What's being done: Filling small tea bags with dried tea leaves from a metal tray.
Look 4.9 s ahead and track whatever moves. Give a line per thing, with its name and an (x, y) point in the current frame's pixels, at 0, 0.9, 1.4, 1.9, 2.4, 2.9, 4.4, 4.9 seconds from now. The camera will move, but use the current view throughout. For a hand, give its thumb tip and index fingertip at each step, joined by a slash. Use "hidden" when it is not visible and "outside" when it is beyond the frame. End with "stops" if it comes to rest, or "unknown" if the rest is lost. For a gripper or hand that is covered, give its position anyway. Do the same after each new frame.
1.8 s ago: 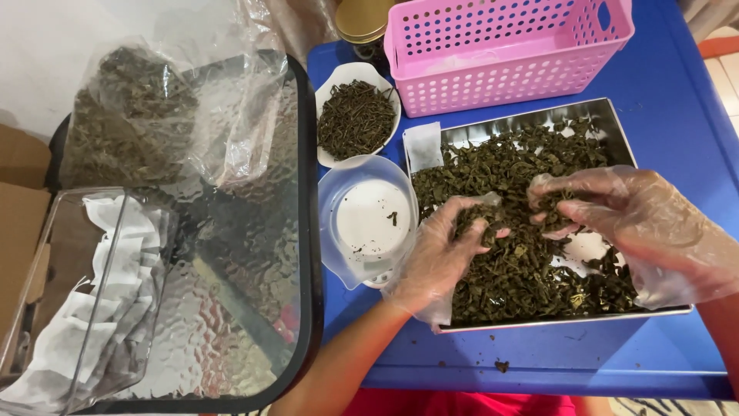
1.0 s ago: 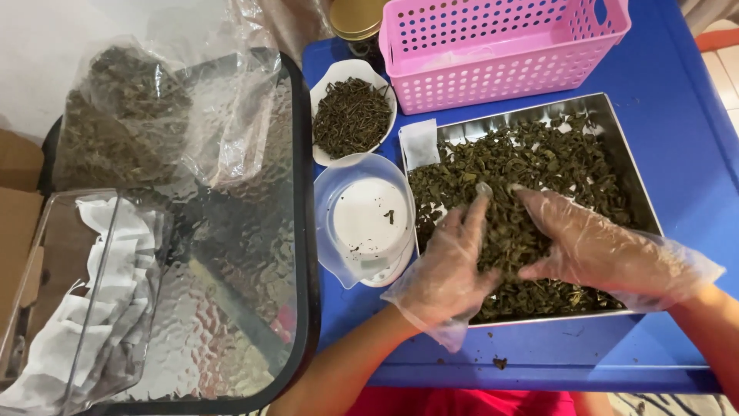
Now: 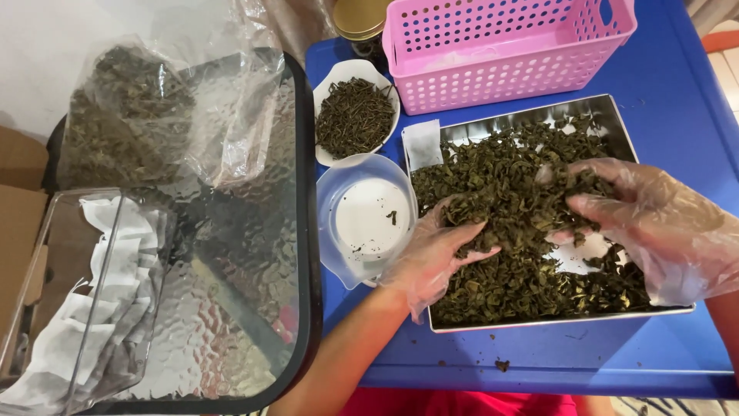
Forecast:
heap of dried tea leaves: (517, 214) (516, 217) (499, 226) (488, 238) (487, 247) (489, 244) (512, 228) (529, 229)
left hand: (482, 223)/(480, 196) (483, 229)/(487, 205) (470, 228)/(456, 219) (481, 227)/(479, 216) (479, 240)/(493, 221) (491, 235)/(508, 226) (470, 241)/(504, 201) (486, 229)/(500, 194)
right hand: (570, 203)/(545, 182) (570, 205)/(557, 167) (541, 219)/(521, 207) (513, 258)/(499, 225) (508, 260)/(489, 219) (522, 242)/(499, 202) (537, 253)/(516, 241) (534, 376)/(489, 371)

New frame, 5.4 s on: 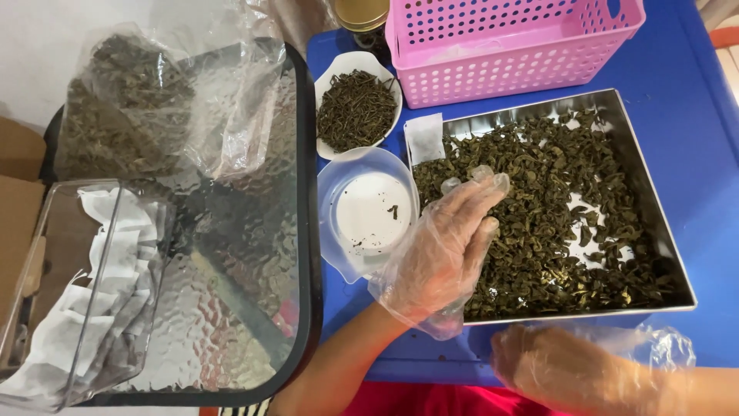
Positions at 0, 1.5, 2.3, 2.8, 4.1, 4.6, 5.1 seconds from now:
heap of dried tea leaves: (537, 220) (526, 221) (529, 222) (540, 202) (534, 228) stops
left hand: (492, 220)/(507, 185) (501, 261)/(502, 201) (510, 265)/(497, 189) (444, 290)/(472, 192) (476, 222)/(481, 172) (466, 227)/(474, 170) (468, 227)/(474, 172)
right hand: (527, 335)/(531, 341) (549, 274)/(522, 195) (531, 215)/(504, 153) (578, 195)/(547, 158) (574, 219)/(532, 210) (541, 180)/(500, 155) (503, 166)/(482, 162)

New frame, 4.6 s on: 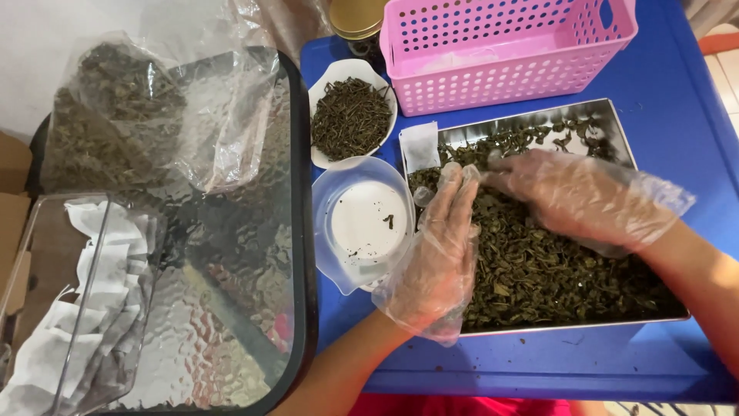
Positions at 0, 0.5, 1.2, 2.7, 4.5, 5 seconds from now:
left hand: (465, 236)/(474, 180) (467, 236)/(474, 182) (465, 239)/(471, 178) (474, 248)/(489, 207) (484, 223)/(478, 203) (471, 242)/(483, 187)
right hand: (539, 189)/(498, 163) (501, 174)/(480, 170) (520, 146)/(492, 146) (515, 161)/(499, 146) (525, 149)/(514, 158) (538, 178)/(509, 165)

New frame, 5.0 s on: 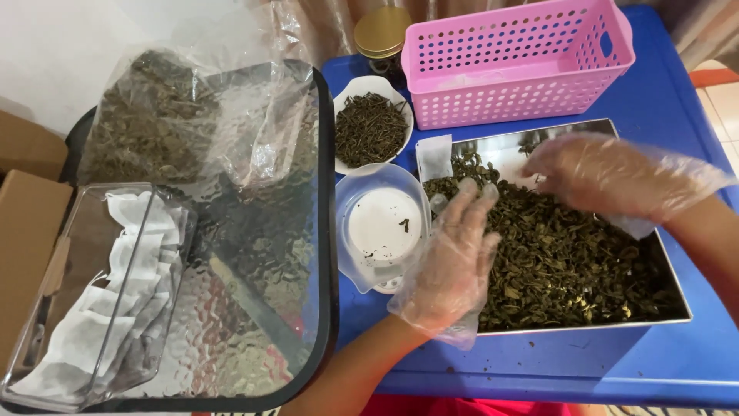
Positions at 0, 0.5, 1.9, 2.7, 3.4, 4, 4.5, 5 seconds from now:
heap of dried tea leaves: (547, 243) (545, 245) (529, 255) (538, 215) (534, 232) (541, 211) (545, 221) (550, 224)
left hand: (483, 243)/(496, 190) (479, 216)/(468, 173) (461, 208)/(454, 172) (482, 216)/(484, 174) (490, 274)/(500, 195) (502, 193)/(461, 182) (474, 252)/(500, 189) (509, 217)/(492, 205)
right hand: (546, 186)/(519, 173) (532, 186)/(515, 177) (534, 229)/(488, 221) (521, 238)/(496, 238) (538, 269)/(523, 185) (568, 218)/(546, 189) (563, 222)/(554, 196) (577, 204)/(544, 198)

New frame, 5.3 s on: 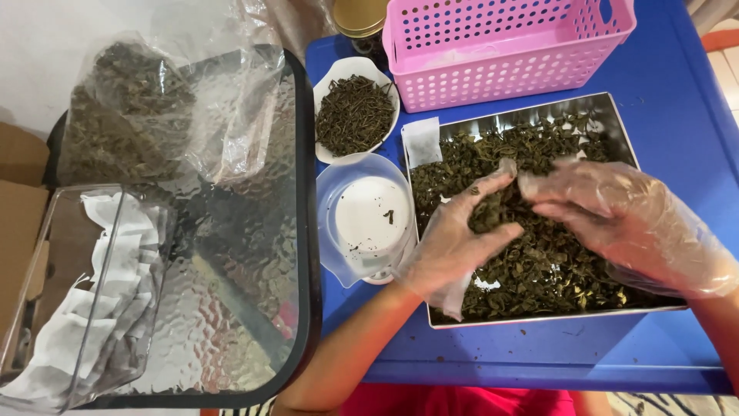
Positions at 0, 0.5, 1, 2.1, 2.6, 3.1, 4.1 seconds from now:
small white empty tea bag: (421, 142) (421, 142) (421, 142) (421, 142) (421, 142) (442, 130) (494, 196)
heap of dried tea leaves: (522, 220) (528, 236) stops
left hand: (515, 231)/(510, 176) (507, 218)/(522, 202) (474, 188)/(493, 167) (505, 262)/(515, 206) (514, 264)/(514, 224) (490, 240)/(505, 218) (499, 237)/(500, 216)
right hand: (550, 218)/(540, 202) (571, 206)/(528, 200) (569, 233)/(507, 222) (566, 197)/(519, 177) (410, 94)/(396, 92) (456, 126)/(445, 123) (511, 241)/(506, 224)

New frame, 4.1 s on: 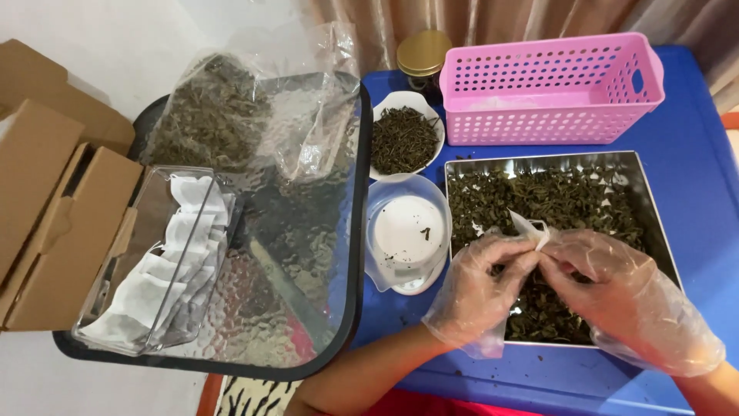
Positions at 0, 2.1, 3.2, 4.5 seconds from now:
small white empty tea bag: (529, 229) (562, 278) (560, 276) (586, 283)
left hand: (535, 262)/(538, 245) (534, 305)/(545, 286) (529, 304)/(553, 284) (545, 310)/(551, 284)
right hand: (544, 268)/(541, 252) (427, 192)/(419, 161) (436, 196)/(424, 162) (561, 280)/(489, 224)

